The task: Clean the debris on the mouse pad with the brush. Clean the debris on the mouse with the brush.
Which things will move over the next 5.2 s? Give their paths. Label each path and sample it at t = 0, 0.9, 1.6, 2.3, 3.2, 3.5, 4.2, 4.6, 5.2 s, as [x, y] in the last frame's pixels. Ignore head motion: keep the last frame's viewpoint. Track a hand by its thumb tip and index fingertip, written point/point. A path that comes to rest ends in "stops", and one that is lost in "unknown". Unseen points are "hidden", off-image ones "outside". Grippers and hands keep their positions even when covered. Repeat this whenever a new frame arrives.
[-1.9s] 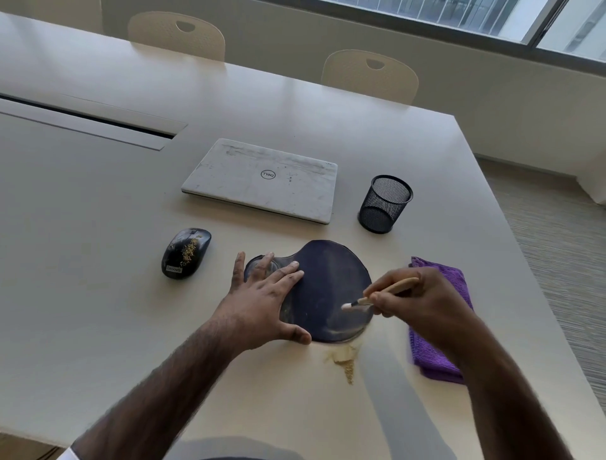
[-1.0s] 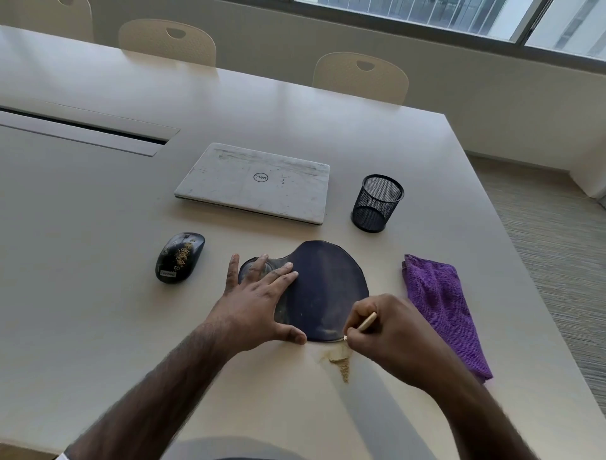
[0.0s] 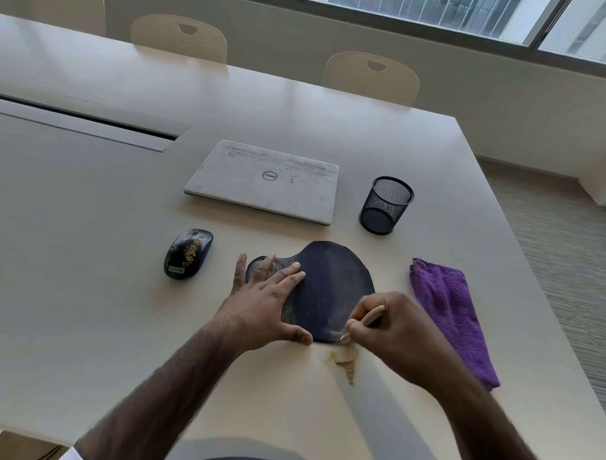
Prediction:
small wooden-handled brush: [363, 322] [353, 302] [307, 318] [205, 286] [175, 281] [167, 286] [163, 276] [174, 266] [169, 260]
left hand: [315, 334]/[303, 264] [314, 334]/[303, 265] [181, 291]/[161, 229] [169, 290]/[184, 213] [160, 295]/[178, 218] stops
right hand: [348, 324]/[350, 334] [336, 298]/[347, 315] [296, 315]/[292, 314] [198, 280]/[200, 274] [170, 274]/[165, 277] [163, 282]/[157, 281] [161, 272]/[156, 275] [168, 263]/[160, 262] [164, 247]/[167, 258]

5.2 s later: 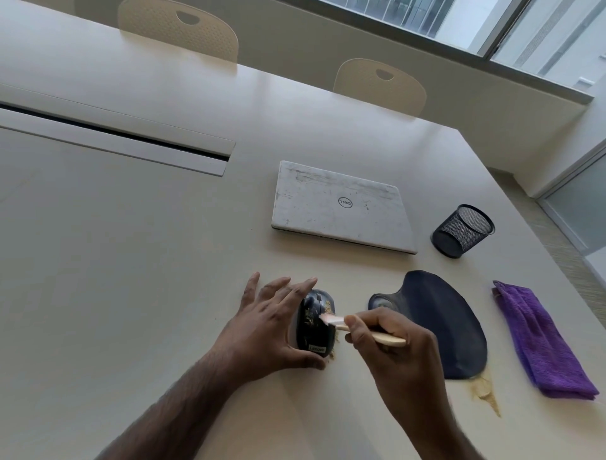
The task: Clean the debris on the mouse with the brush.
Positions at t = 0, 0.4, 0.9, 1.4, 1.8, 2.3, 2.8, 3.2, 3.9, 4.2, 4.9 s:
small wooden-handled brush: [364, 331] [366, 319] [366, 314] [360, 301] [350, 288] [360, 293] [360, 308] [356, 330] [361, 359] [360, 376] [367, 341]
right hand: [355, 317]/[352, 327] [355, 310]/[352, 321] [352, 301]/[352, 317] [349, 286]/[348, 307] [339, 271]/[340, 292] [348, 278]/[346, 297] [347, 295]/[345, 308] [347, 318]/[342, 328] [351, 343]/[343, 359] [348, 353]/[342, 366] [354, 322]/[352, 344]

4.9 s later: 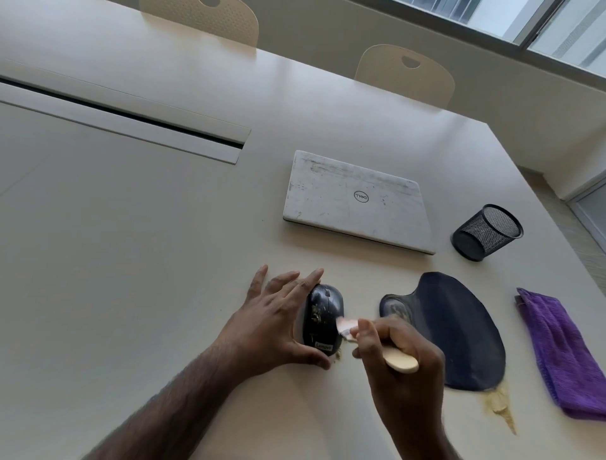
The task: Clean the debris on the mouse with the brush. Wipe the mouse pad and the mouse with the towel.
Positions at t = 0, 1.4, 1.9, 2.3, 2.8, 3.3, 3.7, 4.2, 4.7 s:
small wooden-handled brush: [377, 346] [376, 292] [385, 354] [406, 382] [528, 400] [598, 349] [588, 236] [509, 228] [503, 236]
left hand: [335, 363]/[320, 263] [336, 363]/[322, 264] [337, 363]/[321, 264] [338, 354]/[322, 265] [430, 367]/[403, 309] [497, 326]/[449, 277] [490, 329]/[443, 278] [484, 329]/[443, 277] [470, 324]/[442, 274]
right hand: [364, 326]/[360, 347] [369, 270]/[362, 290] [379, 330]/[368, 351] [410, 374]/[385, 369] [586, 404]/[520, 387] [601, 356]/outside [594, 237]/[597, 243] [519, 230]/[524, 233] [561, 287]/[576, 266]

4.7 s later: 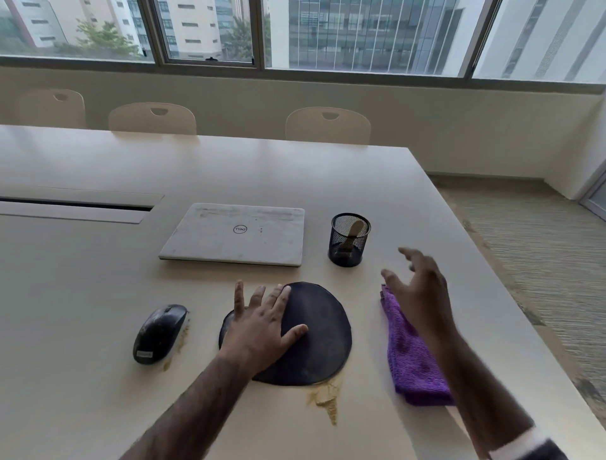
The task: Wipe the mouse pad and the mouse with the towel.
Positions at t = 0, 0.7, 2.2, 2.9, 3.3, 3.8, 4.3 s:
purple towel: [417, 353] [428, 338] [325, 327] [287, 368] [282, 349] [285, 333] [284, 339]
left hand: [304, 322]/[286, 280] [261, 374]/[228, 306] [252, 363]/[222, 293] [253, 362]/[210, 292] [254, 359]/[208, 292] [253, 362]/[209, 292] [252, 359]/[214, 293]
right hand: [382, 272]/[400, 250] [392, 315]/[415, 295] [305, 305]/[300, 286] [258, 344]/[238, 339] [238, 355]/[228, 343] [249, 314]/[234, 312] [248, 314]/[232, 312]

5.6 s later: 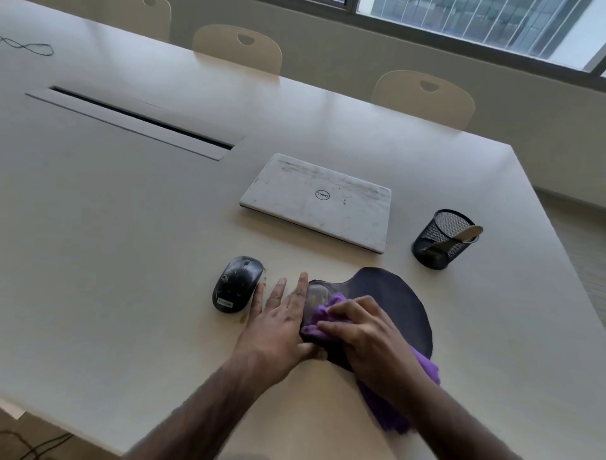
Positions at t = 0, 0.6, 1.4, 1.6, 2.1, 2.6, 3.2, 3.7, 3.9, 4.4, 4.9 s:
purple towel: [377, 360] [372, 354] [387, 339] [372, 331] [373, 325] [373, 348] [381, 354] [371, 333] [368, 336] [369, 336] [388, 373]
right hand: [330, 338]/[317, 326] [318, 344]/[305, 329] [364, 309]/[341, 302] [334, 297]/[314, 290] [335, 298]/[316, 291] [322, 338]/[308, 332] [333, 330]/[316, 327] [335, 290]/[316, 286] [329, 297]/[312, 293] [346, 292]/[323, 274] [357, 323]/[332, 309]

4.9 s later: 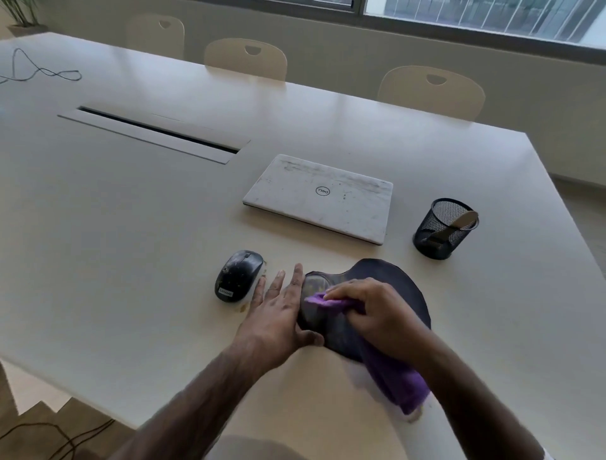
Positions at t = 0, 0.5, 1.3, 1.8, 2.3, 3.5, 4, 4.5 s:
purple towel: [379, 356] [313, 341] [247, 297] [235, 301] [225, 317] [228, 325] [226, 331] [226, 333]
left hand: [328, 329]/[296, 255] [233, 289]/[219, 227] [228, 298]/[241, 234] [228, 296]/[241, 236] [230, 295]/[242, 237] [231, 299]/[243, 238] stops
right hand: [349, 309]/[325, 295] [301, 289]/[284, 266] [232, 240]/[242, 250] [223, 256]/[229, 249] [216, 289]/[215, 274] [225, 301]/[213, 289] [225, 292]/[223, 295] [218, 290]/[225, 277]

